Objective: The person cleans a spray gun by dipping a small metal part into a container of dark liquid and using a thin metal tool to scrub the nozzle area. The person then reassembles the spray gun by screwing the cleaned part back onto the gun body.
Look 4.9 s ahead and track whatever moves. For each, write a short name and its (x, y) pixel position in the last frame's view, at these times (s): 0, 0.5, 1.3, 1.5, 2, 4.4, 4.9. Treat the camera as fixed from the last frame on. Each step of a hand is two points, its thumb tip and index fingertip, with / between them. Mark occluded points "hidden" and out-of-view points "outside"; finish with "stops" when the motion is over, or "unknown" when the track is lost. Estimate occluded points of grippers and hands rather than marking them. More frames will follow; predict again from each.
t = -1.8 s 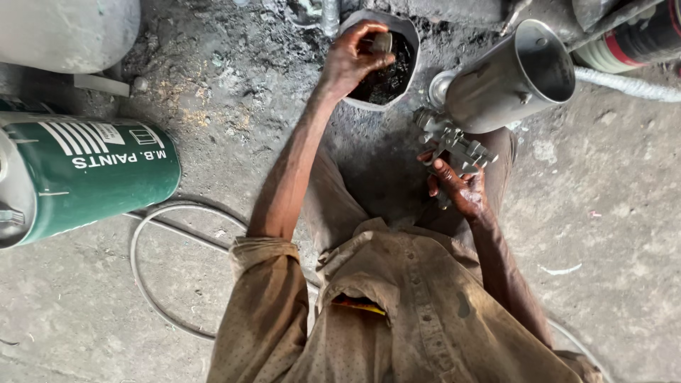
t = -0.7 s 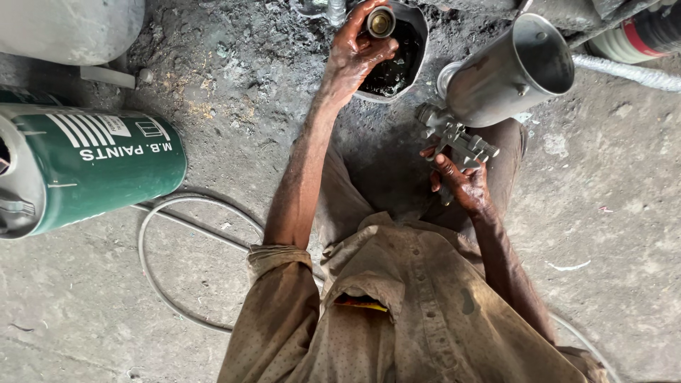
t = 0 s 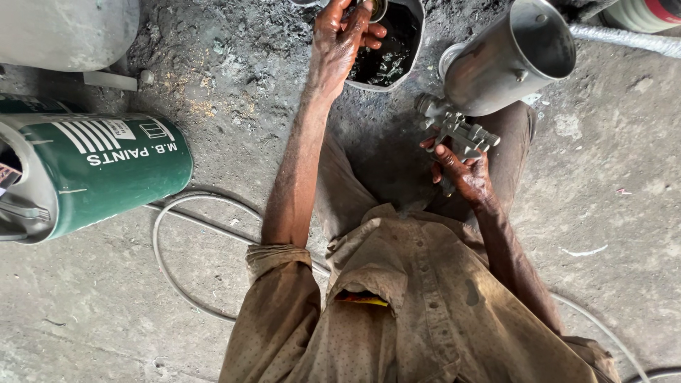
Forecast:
metal spray gun with paint cup: (480, 89) (475, 91) (485, 88) (488, 86) (493, 84) (343, 174) (347, 174)
small round metal air cap: (373, 9) (372, 14) (369, 31) (368, 35) (367, 44) (364, 122) (364, 122)

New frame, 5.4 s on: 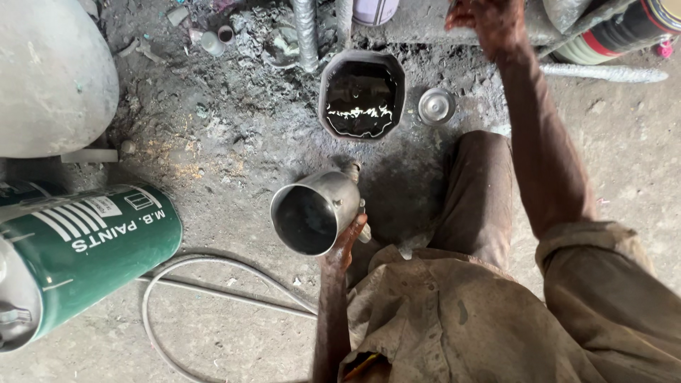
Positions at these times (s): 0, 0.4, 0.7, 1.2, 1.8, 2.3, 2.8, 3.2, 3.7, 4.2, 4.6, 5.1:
metal spray gun with paint cup: (332, 204) (329, 214) (329, 219) (307, 223) (289, 227) (362, 183) (312, 163) (395, 176) (386, 170) (393, 194) stops
thin metal wire pin: hidden (370, 78) (368, 78) (365, 76) (373, 56) (365, 66) (367, 65) (368, 64) (367, 71) (377, 60) (364, 70) (363, 104)
left hand: (362, 220)/(349, 207) (377, 213)/(359, 201) (378, 221)/(362, 210) (372, 208)/(340, 187) (361, 181)/(348, 166) (389, 174)/(367, 139) (339, 163)/(320, 143) (416, 164)/(365, 154) (418, 155)/(357, 151) (385, 85)/(369, 69) (363, 91)/(361, 85) (368, 115)/(372, 110)
right hand: outside (374, 62)/(371, 60) (371, 84)/(367, 85) (369, 69)/(362, 68) (382, 51)/(374, 58) (376, 58)/(364, 64) (376, 61)/(367, 56) (379, 60)/(369, 61) (382, 68)/(372, 68) (383, 67)/(378, 67) (374, 80)/(366, 78) (398, 54)/(385, 59)

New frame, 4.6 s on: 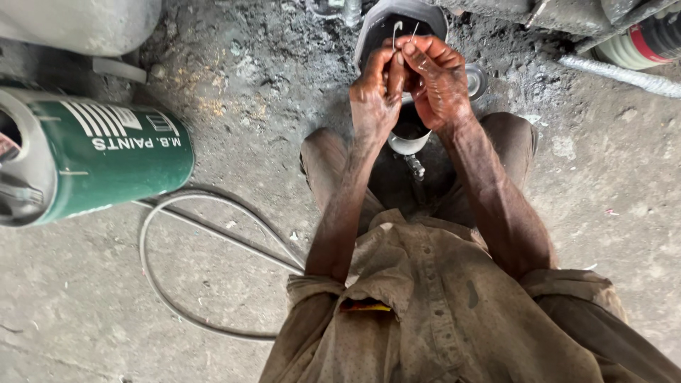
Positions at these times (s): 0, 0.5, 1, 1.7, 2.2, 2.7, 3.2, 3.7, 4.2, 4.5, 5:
metal spray gun with paint cup: (410, 140) (410, 140) (410, 140) (410, 140) (410, 140) (410, 140) (409, 144) (345, 128) (351, 93) (374, 80) (377, 80)
thin metal wire pin: (403, 38) (395, 73) (397, 80) (415, 74) (431, 60) (439, 62) (450, 65) (465, 70) (449, 114) (444, 108) (459, 114)
left hand: (398, 62)/(396, 56) (398, 86)/(402, 82) (401, 92)/(403, 95) (418, 89)/(418, 93) (429, 83)/(425, 82) (390, 149)/(361, 131) (428, 159)/(409, 139) (258, 101)/(292, 42) (238, 58)/outside (236, 60)/(316, 7) (248, 50)/outside
right hand: (412, 48)/(405, 45) (443, 22)/(428, 26) (459, 17)/(451, 26) (471, 15)/(459, 23) (451, 81)/(442, 72) (525, 72)/(512, 65) (535, 78)/(528, 72) (484, 77)/(478, 68) (481, 115)/(476, 100) (471, 117)/(473, 106) (486, 116)/(491, 99)

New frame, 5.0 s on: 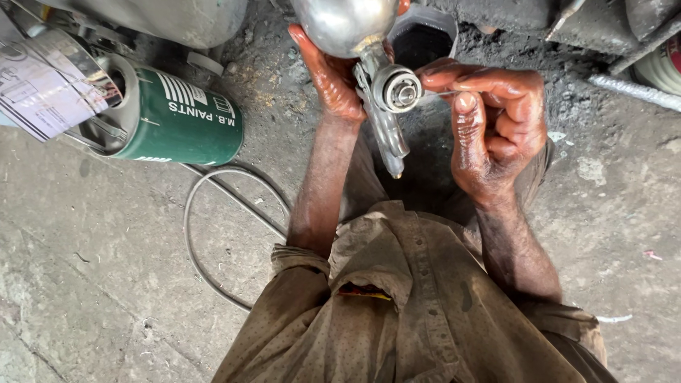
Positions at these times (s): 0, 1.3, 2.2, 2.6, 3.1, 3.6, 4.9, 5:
metal spray gun with paint cup: (364, 51) (336, 45) (326, 38) (335, 33) (338, 26) (343, 34) (337, 41) (338, 42)
left hand: (293, 46)/(358, 6) (313, 65)/(345, 13) (299, 53)/outside (311, 53)/outside (323, 54)/outside (324, 58)/outside (346, 58)/outside (343, 59)/outside
right hand: (464, 95)/(474, 83) (447, 97)/(445, 92) (430, 117)/(424, 121) (438, 106)/(459, 73) (447, 96)/(456, 82) (449, 107)/(458, 103) (458, 123)/(469, 114) (470, 125)/(480, 112)

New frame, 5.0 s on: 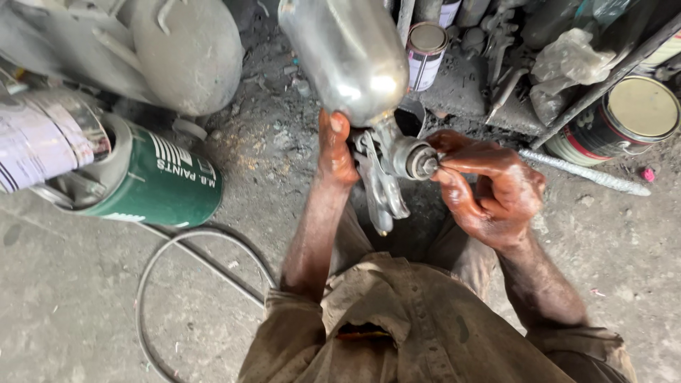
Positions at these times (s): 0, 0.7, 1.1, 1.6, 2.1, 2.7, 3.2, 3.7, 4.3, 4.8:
metal spray gun with paint cup: (369, 102) (329, 95) (346, 115) (355, 118) (357, 119) (362, 112) (318, 86) (353, 109) (366, 116) (362, 110)
thin metal wire pin: hidden (457, 148) (439, 152) (444, 154) (420, 156) hidden hidden (442, 146) (444, 149) (433, 150)
left hand: (342, 126)/(353, 79) (287, 112)/(322, 77) (297, 119)/(331, 85) (301, 121)/(336, 87) (302, 122)/(331, 85) (329, 127)/(335, 84) (278, 108)/(310, 75) (301, 115)/(334, 76) (311, 112)/(349, 84) (317, 119)/(336, 80)
right hand: (450, 177)/(457, 167) (495, 158)/(497, 147) (472, 155)/(479, 141) (475, 170)/(463, 158) (437, 155)/(447, 144) (430, 165)/(439, 157) (579, 143)/(603, 129) (473, 155)/(478, 142) (476, 153)/(484, 138) (444, 150)/(460, 135)

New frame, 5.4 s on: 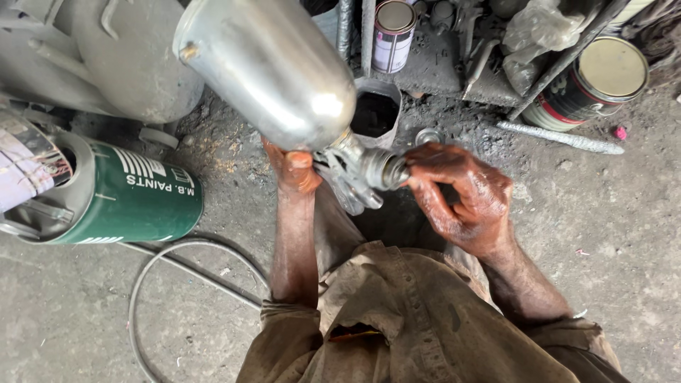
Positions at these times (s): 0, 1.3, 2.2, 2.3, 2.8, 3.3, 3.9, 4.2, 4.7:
metal spray gun with paint cup: (317, 117) (342, 121) (229, 96) (262, 93) (328, 119) (333, 126) (326, 115) (364, 103) (369, 94)
thin metal wire pin: hidden hidden (594, 144) (560, 143) (416, 140) (407, 144) (436, 139) (448, 136) hidden
left hand: (315, 155)/(272, 96) (321, 168)/(305, 95) (245, 132)/(243, 84) (236, 123)/(241, 84) (265, 126)/(298, 90) (269, 129)/(294, 95) (291, 139)/(283, 89) (342, 133)/(315, 78) (357, 127)/(318, 73)
right hand: (412, 174)/(418, 165) (431, 205)/(449, 182) (496, 166)/(515, 136) (516, 143)/(530, 117) (448, 137)/(446, 125) (432, 145)/(435, 129) (410, 159)/(424, 153) (469, 146)/(463, 140) (485, 130)/(490, 117)

